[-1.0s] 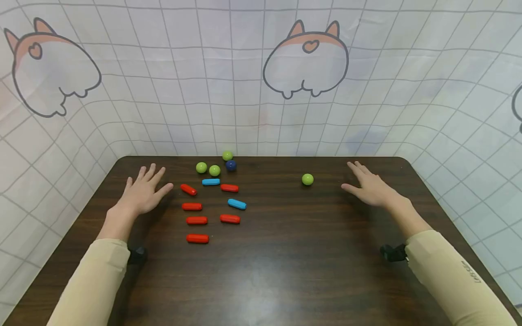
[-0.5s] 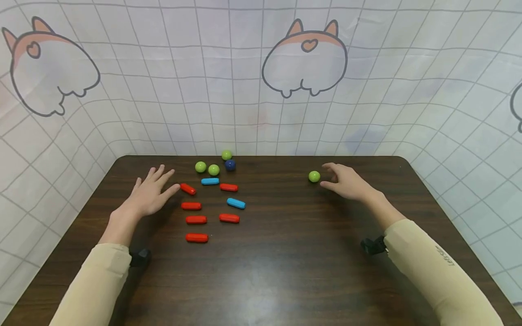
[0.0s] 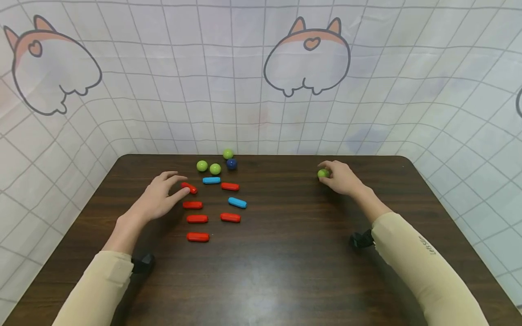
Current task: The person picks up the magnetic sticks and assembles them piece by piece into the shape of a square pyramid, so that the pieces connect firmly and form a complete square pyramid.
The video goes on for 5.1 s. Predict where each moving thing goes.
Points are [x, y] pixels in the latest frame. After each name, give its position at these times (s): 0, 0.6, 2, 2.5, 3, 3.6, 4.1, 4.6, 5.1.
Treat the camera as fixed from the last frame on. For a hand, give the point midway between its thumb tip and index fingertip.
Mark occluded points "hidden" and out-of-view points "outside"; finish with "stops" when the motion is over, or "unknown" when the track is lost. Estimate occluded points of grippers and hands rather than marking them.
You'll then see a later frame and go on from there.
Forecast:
green magnetic ball: [323, 174] [322, 177] [308, 193] [300, 199] [295, 202] [292, 207] [289, 209] [286, 212] [283, 214]
red magnetic stick: [231, 217] [231, 217] [233, 217] [234, 219] [238, 222] [247, 222] [254, 219] [260, 218] [266, 214]
left hand: [191, 184] [215, 197] [235, 216] [235, 218] [239, 220] [247, 221] [255, 218] [262, 216] [267, 214]
right hand: [317, 172] [317, 176] [303, 191] [295, 197] [291, 201] [289, 204] [286, 208] [284, 211] [280, 212]

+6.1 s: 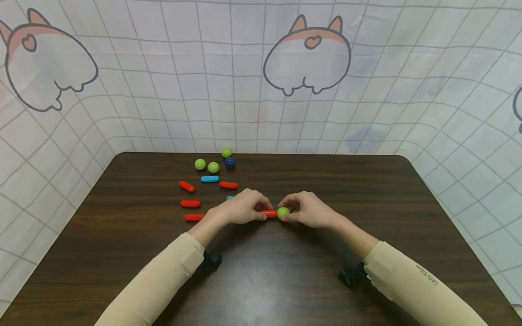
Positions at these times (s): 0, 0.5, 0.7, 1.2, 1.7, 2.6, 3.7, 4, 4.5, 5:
left hand: [269, 213] [270, 212] [270, 213] [271, 214] [270, 214] [242, 186] [215, 165] [216, 164] [218, 167] [217, 168]

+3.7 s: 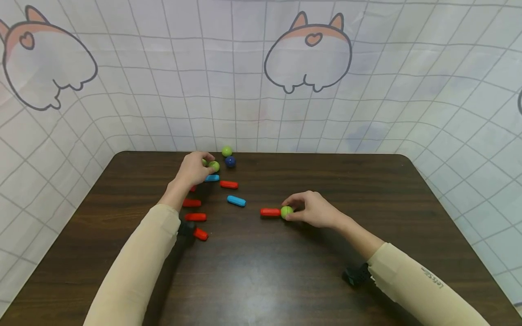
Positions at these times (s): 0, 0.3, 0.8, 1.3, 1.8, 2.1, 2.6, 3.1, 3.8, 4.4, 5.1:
green magnetic ball: [287, 213] [287, 212] [287, 212] [287, 213] [288, 215] [288, 215] [288, 213] [288, 213] [286, 214] [284, 214] [286, 224]
green magnetic ball: [214, 167] [214, 167] [215, 168] [215, 169] [215, 169] [218, 170] [227, 177] [236, 197] [247, 214] [252, 215] [254, 215]
left hand: [216, 164] [216, 163] [218, 166] [218, 167] [219, 166] [222, 167] [231, 176] [242, 197] [252, 213] [257, 216] [258, 215]
right hand: [283, 211] [282, 211] [282, 210] [283, 211] [283, 213] [283, 213] [284, 211] [284, 211] [281, 212] [278, 212] [271, 216]

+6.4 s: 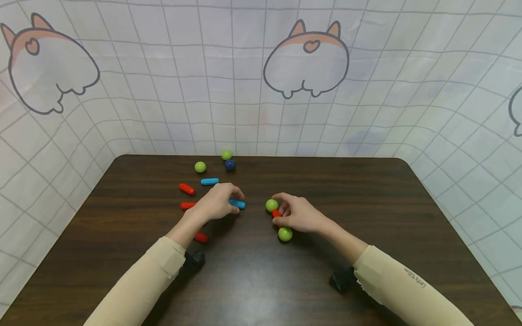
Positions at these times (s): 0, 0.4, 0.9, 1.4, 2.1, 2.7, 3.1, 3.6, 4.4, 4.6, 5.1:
green magnetic ball: [272, 206] [276, 204] [276, 203] [276, 203] [277, 203] [278, 203] stops
light blue magnetic stick: [237, 204] [237, 204] [241, 204] [250, 205] [261, 204] [265, 204] stops
left hand: [242, 203] [240, 202] [243, 203] [252, 204] [263, 203] [266, 203] [266, 202] [262, 202] [227, 175] [218, 171] [203, 165]

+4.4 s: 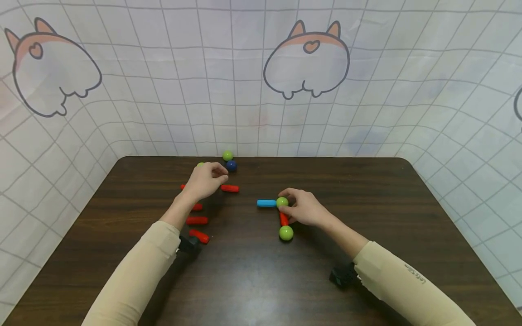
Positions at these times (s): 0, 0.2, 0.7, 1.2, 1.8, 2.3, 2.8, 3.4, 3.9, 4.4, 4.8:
green magnetic ball: [201, 165] [201, 166] [202, 167] [202, 170] [204, 168] [215, 175] [227, 184] [238, 197] [248, 205] [251, 205] [253, 204]
left hand: [228, 175] [219, 172] [205, 166] [207, 168] [211, 167] [221, 174] [232, 182] [243, 194] [253, 202] stops

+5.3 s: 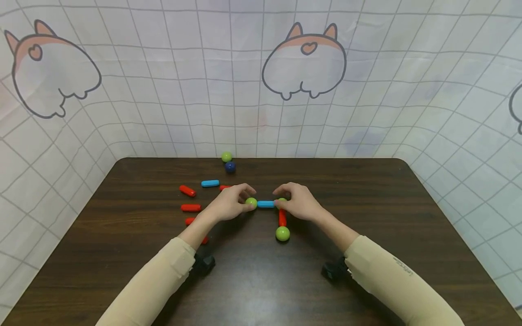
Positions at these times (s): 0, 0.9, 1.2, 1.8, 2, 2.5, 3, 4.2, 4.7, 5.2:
green magnetic ball: [282, 234] [278, 237] [276, 237] [267, 239] [258, 233] [251, 228] stops
red magnetic stick: [282, 218] [283, 222] [283, 224] [279, 228] [274, 227] [268, 227] stops
green magnetic ball: [281, 202] [287, 206] [289, 208] [291, 220] [290, 223] [285, 226] stops
light blue magnetic stick: [266, 204] [272, 204] [274, 205] [277, 206] [280, 206] stops
green magnetic ball: [251, 203] [258, 201] [261, 199] [268, 198] [273, 197] [278, 198] stops
light blue magnetic stick: [210, 183] [210, 183] [210, 183] [212, 183] [213, 183] [214, 183] [232, 184] [262, 198] [267, 200] [267, 199]
left hand: [255, 198] [232, 192] [223, 185] [215, 182] [214, 182] [215, 182] [233, 183] [263, 197] [267, 199] [267, 198]

